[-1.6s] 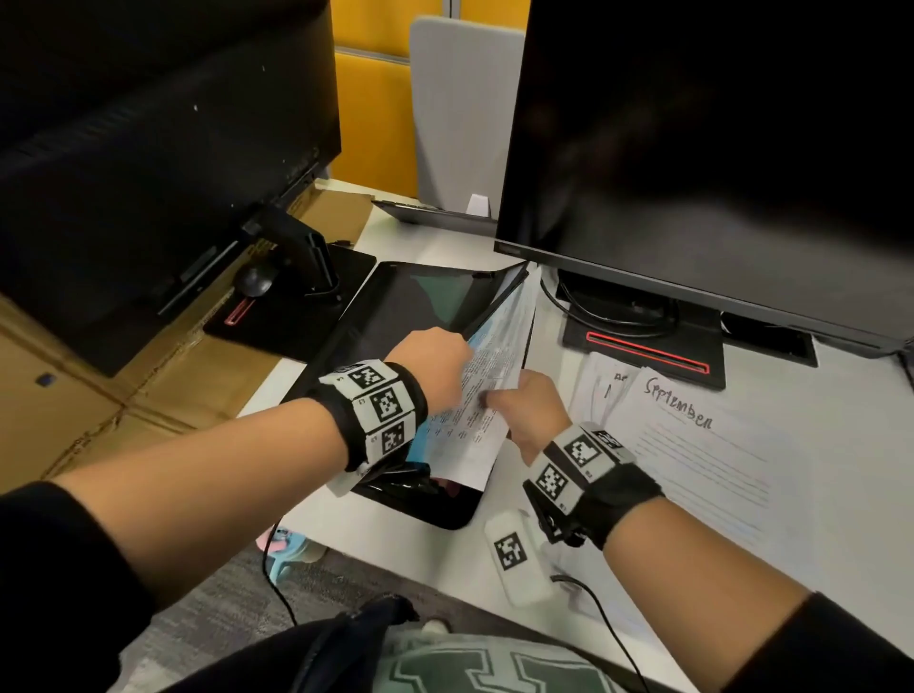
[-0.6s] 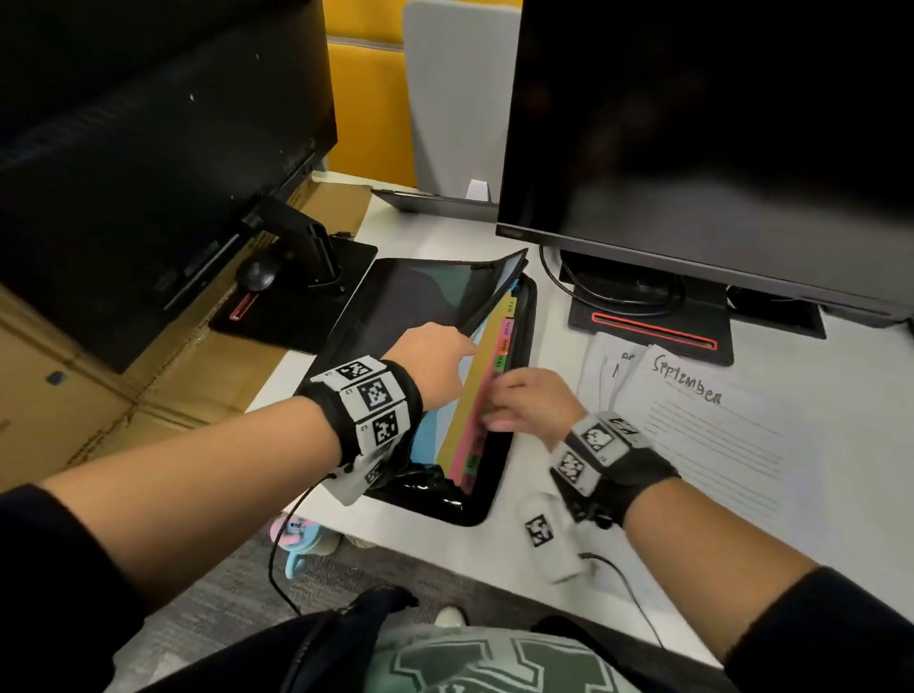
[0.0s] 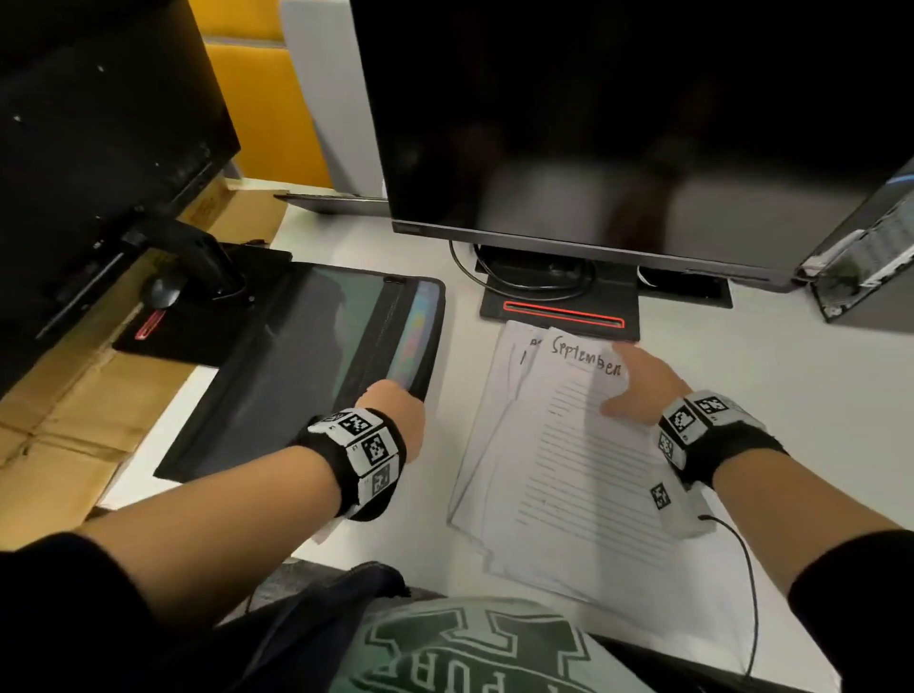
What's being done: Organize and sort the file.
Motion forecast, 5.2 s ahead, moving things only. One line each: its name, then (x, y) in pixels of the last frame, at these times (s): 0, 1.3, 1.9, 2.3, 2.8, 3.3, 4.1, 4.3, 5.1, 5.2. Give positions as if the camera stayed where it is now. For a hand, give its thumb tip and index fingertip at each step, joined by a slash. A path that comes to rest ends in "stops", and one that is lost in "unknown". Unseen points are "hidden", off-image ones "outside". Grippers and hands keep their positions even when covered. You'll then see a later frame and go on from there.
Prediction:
paper stack with September on top: (588, 472) (609, 506) (612, 509) (598, 492) (594, 493) (597, 485) stops
left hand: (408, 422)/(405, 408) (522, 377)/(527, 374) (511, 399)/(520, 368) (511, 357)/(511, 339) (532, 378)/(533, 358) (546, 391)/(556, 385) (553, 395)/(564, 384) (525, 372)/(536, 347) (541, 367)/(548, 339) (545, 373)/(550, 350)
right hand: (601, 410)/(615, 347) (604, 419)/(609, 349) (613, 411)/(594, 397) (618, 387)/(601, 379) (603, 419)/(592, 411) (591, 405)/(582, 363) (610, 429)/(596, 415) (606, 430)/(596, 417) (607, 406)/(595, 400) (608, 405)/(598, 397)

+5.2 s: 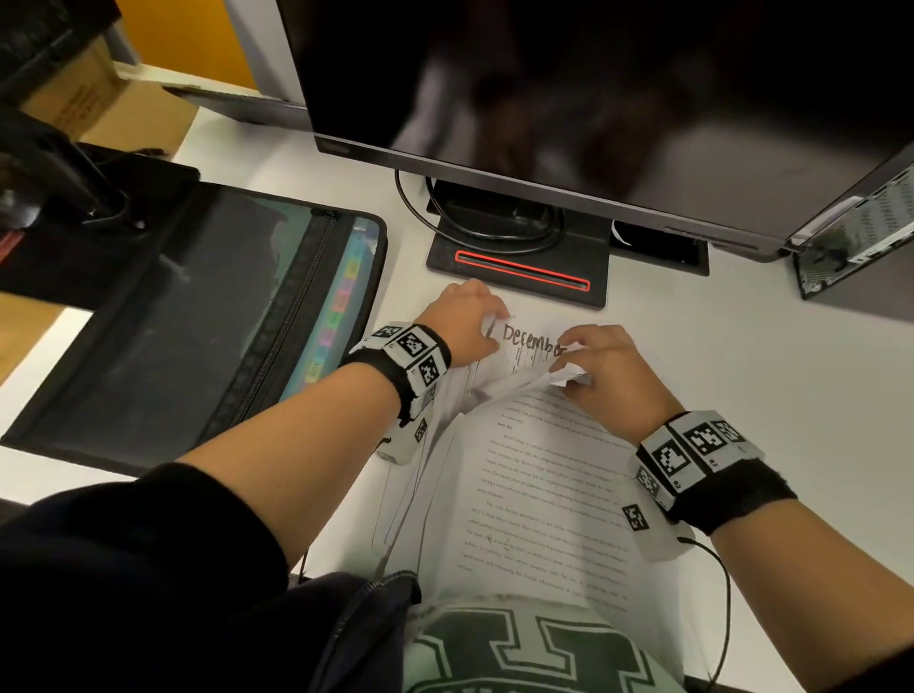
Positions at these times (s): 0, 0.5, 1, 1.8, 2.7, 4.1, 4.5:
paper stack with September on top: (540, 479) (536, 480) (527, 483) stops
left hand: (495, 339)/(504, 313) (493, 343)/(502, 325) (479, 341)/(483, 312) (489, 337)/(488, 339) (499, 322)/(494, 310) (479, 331)/(475, 331) (459, 337)/(457, 301)
right hand: (561, 382)/(551, 372) (549, 371)/(544, 304) (554, 387)/(543, 373) (551, 404)/(546, 396) (549, 403)/(551, 396) (554, 389)/(530, 371) (557, 399)/(537, 380)

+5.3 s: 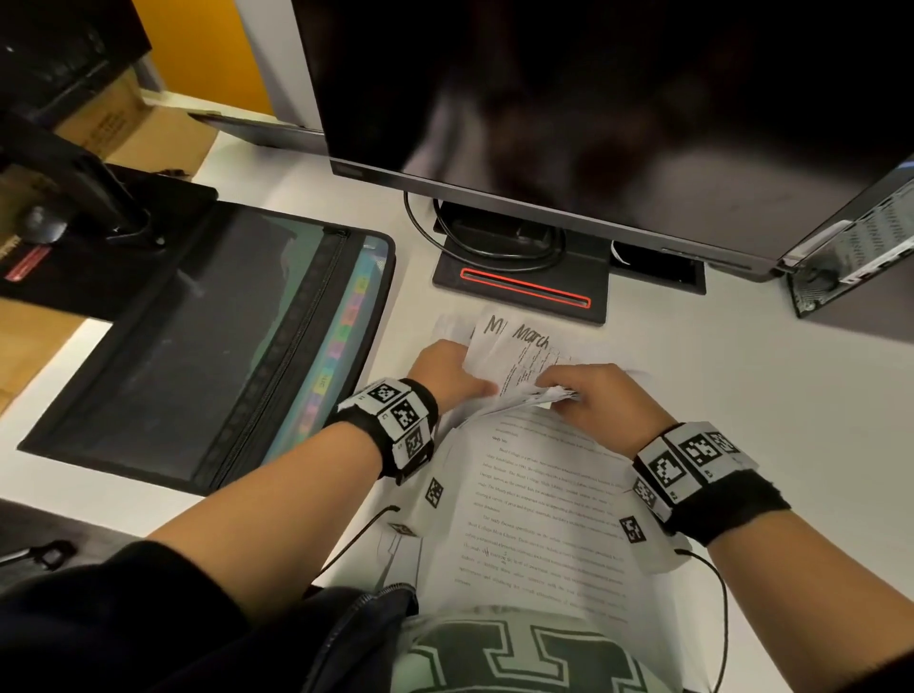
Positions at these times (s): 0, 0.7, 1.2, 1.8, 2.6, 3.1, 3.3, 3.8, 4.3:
black accordion folder: (221, 344) (221, 344) (221, 344) (221, 344) (253, 345) (242, 348) (240, 347) stops
paper stack with September on top: (540, 497) (536, 510) (391, 598) stops
printed sheets labeled March: (517, 364) (424, 306) (350, 226) (373, 331) (501, 384) (508, 384) (503, 378) (471, 381) (461, 372)
left hand: (495, 385)/(483, 373) (390, 259)/(386, 239) (277, 173)/(274, 165) (293, 294)/(311, 273) (318, 433)/(331, 426) (258, 384)/(301, 376) (248, 379)/(303, 373) (253, 340)/(250, 342) (226, 318)/(277, 316)
right hand: (550, 403)/(531, 393) (524, 367)/(510, 370) (506, 433)/(507, 370) (434, 368)/(433, 338) (536, 428)/(551, 410) (545, 427)/(555, 412) (541, 423)/(551, 405) (514, 425)/(522, 402) (501, 417)/(512, 393)

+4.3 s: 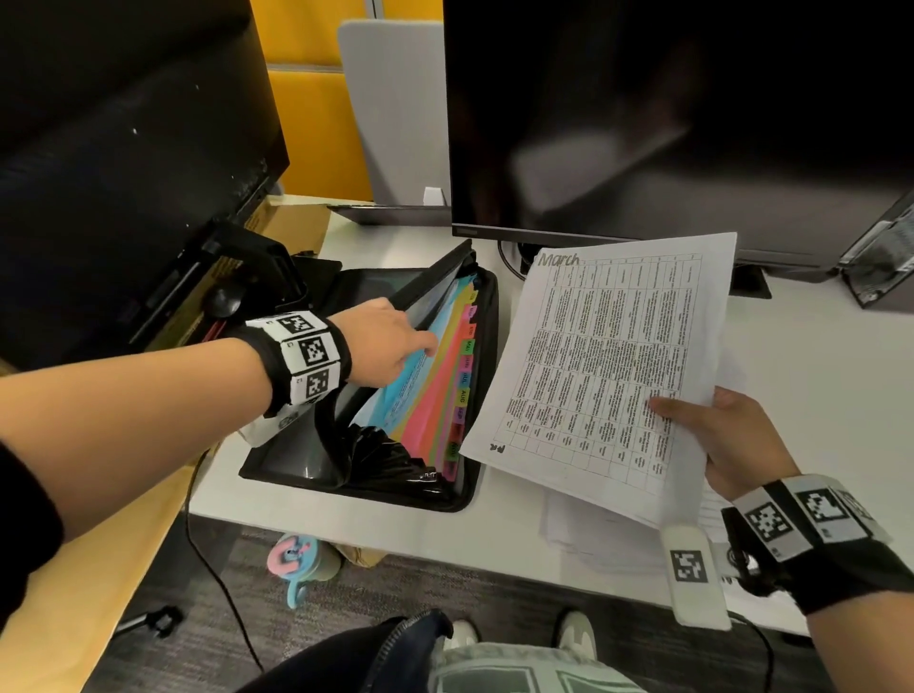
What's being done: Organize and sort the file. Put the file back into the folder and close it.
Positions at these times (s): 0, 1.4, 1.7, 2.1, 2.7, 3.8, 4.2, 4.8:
paper stack with September on top: (617, 540) (617, 540) (617, 540) (617, 540) (617, 540) (617, 540) (706, 442) (720, 451)
printed sheets labeled March: (604, 372) (509, 384) (490, 370) (455, 366) (431, 432) hidden hidden hidden
left hand: (411, 349)/(441, 346) (410, 366)/(420, 358) (417, 366)/(423, 366) (415, 363)/(430, 344) (400, 359)/(435, 329) (513, 411)/(498, 392) (555, 362)/(561, 357) (579, 363)/(575, 356)
right hand: (650, 402)/(652, 383) (540, 408)/(550, 399) (513, 391)/(519, 380) (428, 382)/(439, 374) (405, 441)/(409, 418) (648, 422)/(648, 339) (661, 380)/(653, 349) (682, 402)/(662, 383)

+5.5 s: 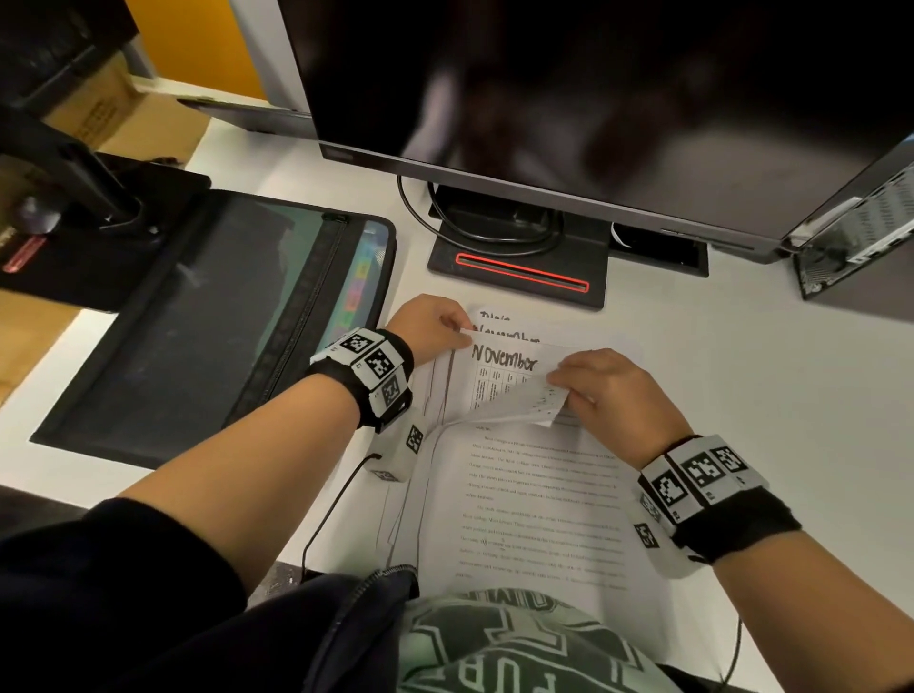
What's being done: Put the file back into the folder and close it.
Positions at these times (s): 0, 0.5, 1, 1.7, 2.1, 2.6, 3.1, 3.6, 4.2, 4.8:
left hand: (469, 337)/(469, 333) (457, 288)/(466, 312) (471, 355)/(478, 327) (481, 368)/(481, 347) (459, 325)/(468, 336) (472, 347)/(474, 314) (501, 349)/(497, 355) (481, 342)/(475, 336) (462, 342)/(462, 308) (493, 350)/(481, 317)
right hand: (573, 403)/(554, 385) (555, 362)/(539, 351) (541, 378)/(530, 318) (539, 394)/(538, 389) (546, 388)/(532, 366) (547, 409)/(540, 396) (537, 396)/(540, 389) (543, 397)/(529, 358) (540, 399)/(524, 328) (539, 384)/(515, 367)

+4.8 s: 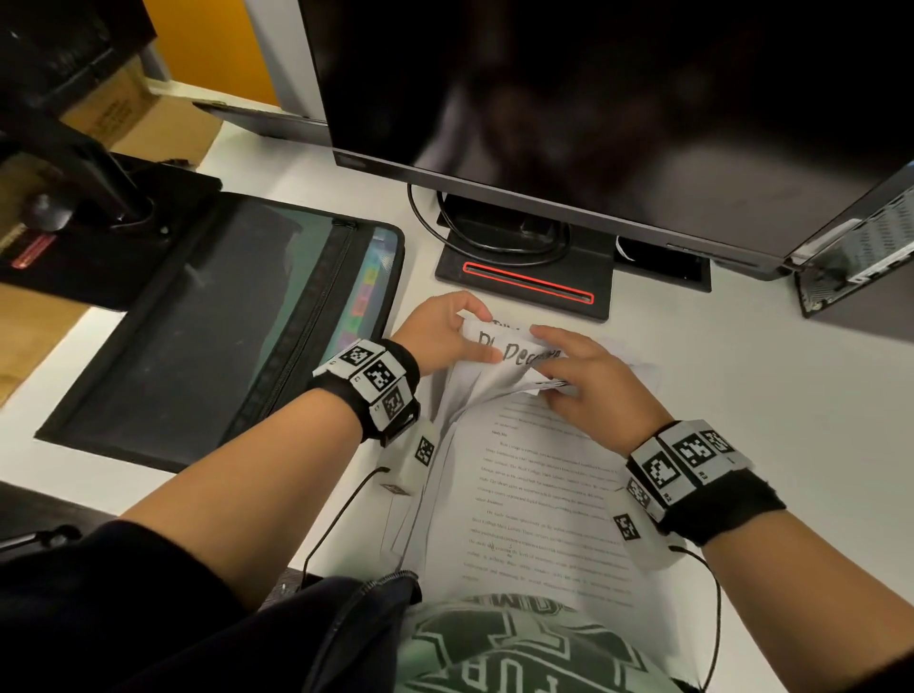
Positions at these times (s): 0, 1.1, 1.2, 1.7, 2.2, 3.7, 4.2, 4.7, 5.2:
left hand: (501, 359)/(489, 325) (464, 367)/(474, 345) (454, 370)/(465, 345) (461, 341)/(470, 334) (469, 361)/(461, 347) (470, 346)/(473, 315) (496, 360)/(492, 318) (465, 358)/(476, 332) (489, 346)/(489, 352)
right hand: (545, 394)/(522, 376) (554, 406)/(551, 391) (556, 406)/(553, 392) (556, 412)/(547, 397) (553, 417)/(549, 404) (562, 415)/(536, 372) (557, 406)/(548, 398) (559, 406)/(544, 336) (553, 390)/(540, 340)

